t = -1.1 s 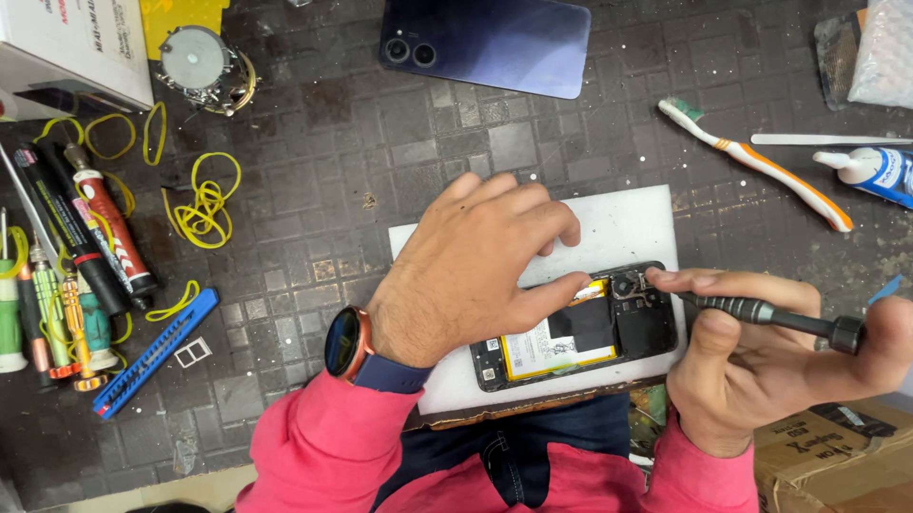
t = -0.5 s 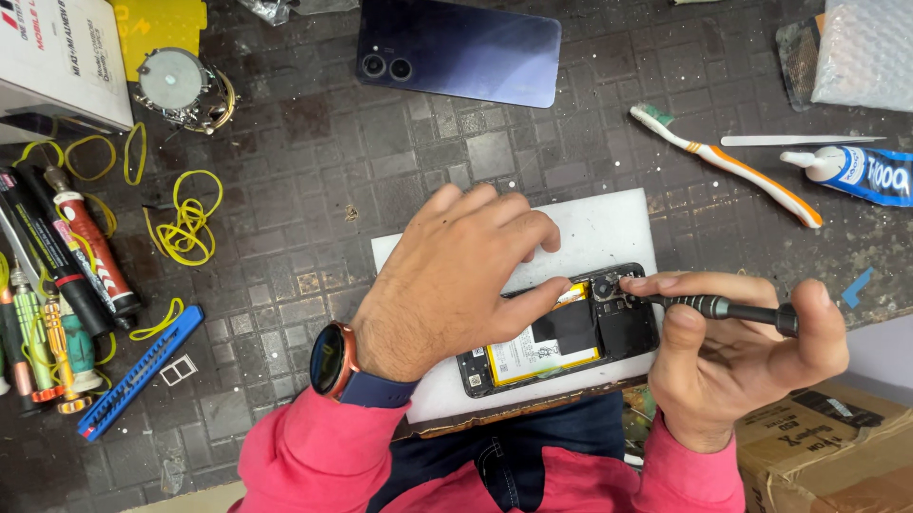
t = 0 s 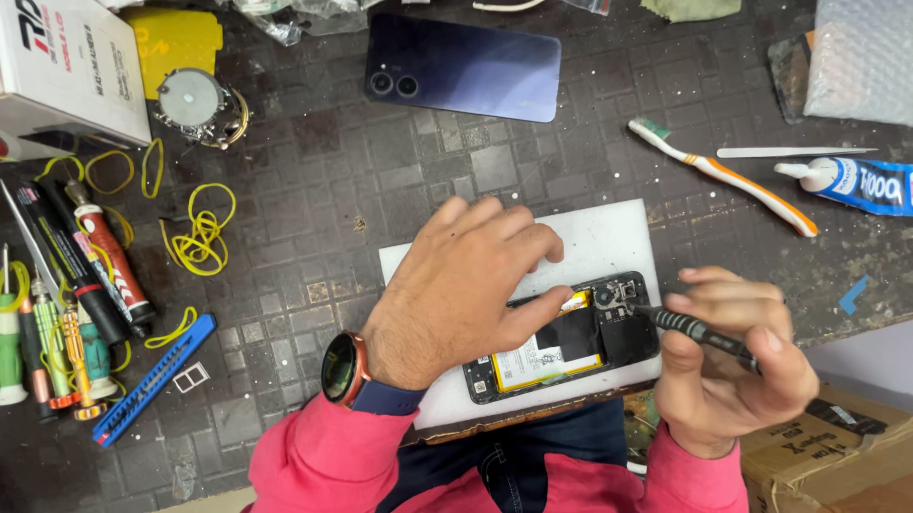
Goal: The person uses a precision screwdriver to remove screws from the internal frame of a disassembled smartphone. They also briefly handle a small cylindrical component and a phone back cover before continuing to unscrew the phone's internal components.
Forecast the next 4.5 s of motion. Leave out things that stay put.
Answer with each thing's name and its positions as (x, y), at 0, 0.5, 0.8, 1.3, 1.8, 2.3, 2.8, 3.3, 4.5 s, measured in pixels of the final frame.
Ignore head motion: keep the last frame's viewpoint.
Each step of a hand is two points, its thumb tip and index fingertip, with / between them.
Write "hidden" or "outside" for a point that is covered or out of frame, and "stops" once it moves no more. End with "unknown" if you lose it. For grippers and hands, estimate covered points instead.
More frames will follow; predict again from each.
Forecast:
black and grey precision screwdriver: (706, 336) (698, 330) (758, 330) (739, 314) (718, 292) (709, 298) (789, 260) (760, 148) (742, 20)
left hand: (567, 299)/(548, 267) (566, 301)/(549, 265) (567, 299)/(546, 264) (567, 299)/(546, 267) (560, 299)/(543, 266) (565, 301)/(544, 268) (561, 294)/(543, 264) (552, 270)/(531, 258) (540, 263)/(522, 254)
right hand: (668, 336)/(766, 329) (668, 324)/(764, 323) (702, 309)/(862, 327) (693, 305)/(821, 312) (698, 303)/(775, 257) (686, 297)/(754, 269) (740, 271)/(873, 233) (742, 184)/(778, 131) (751, 162)/(762, 144)

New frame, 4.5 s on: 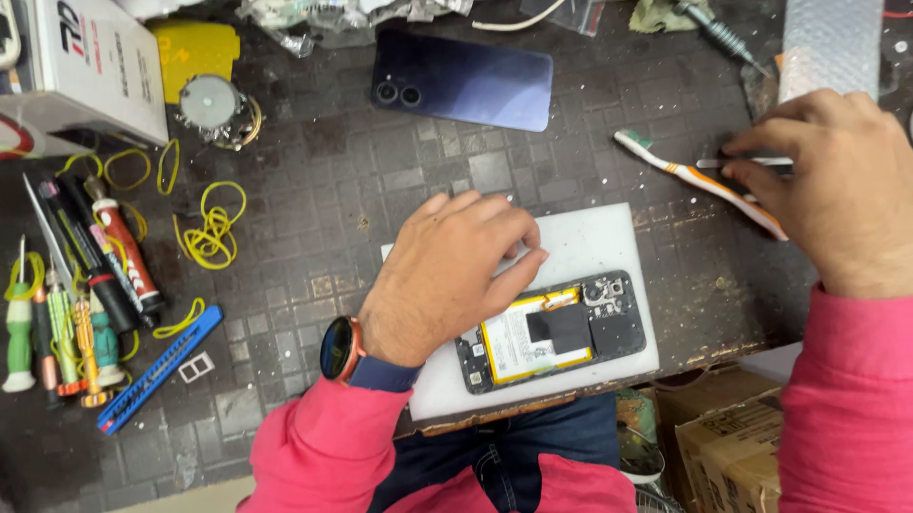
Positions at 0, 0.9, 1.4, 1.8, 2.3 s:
silver metal tweezers: (767, 162) (790, 395) (718, 432) (720, 432) (690, 423)
left hand: (538, 258)/(521, 251) (543, 259)/(529, 249) (594, 377)/(580, 260) (594, 397)/(602, 275) (590, 394)/(604, 276)
right hand: (736, 167)/(746, 150) (815, 392)/(822, 375) (700, 411)/(732, 429) (704, 407)/(736, 430) (674, 387)/(698, 413)

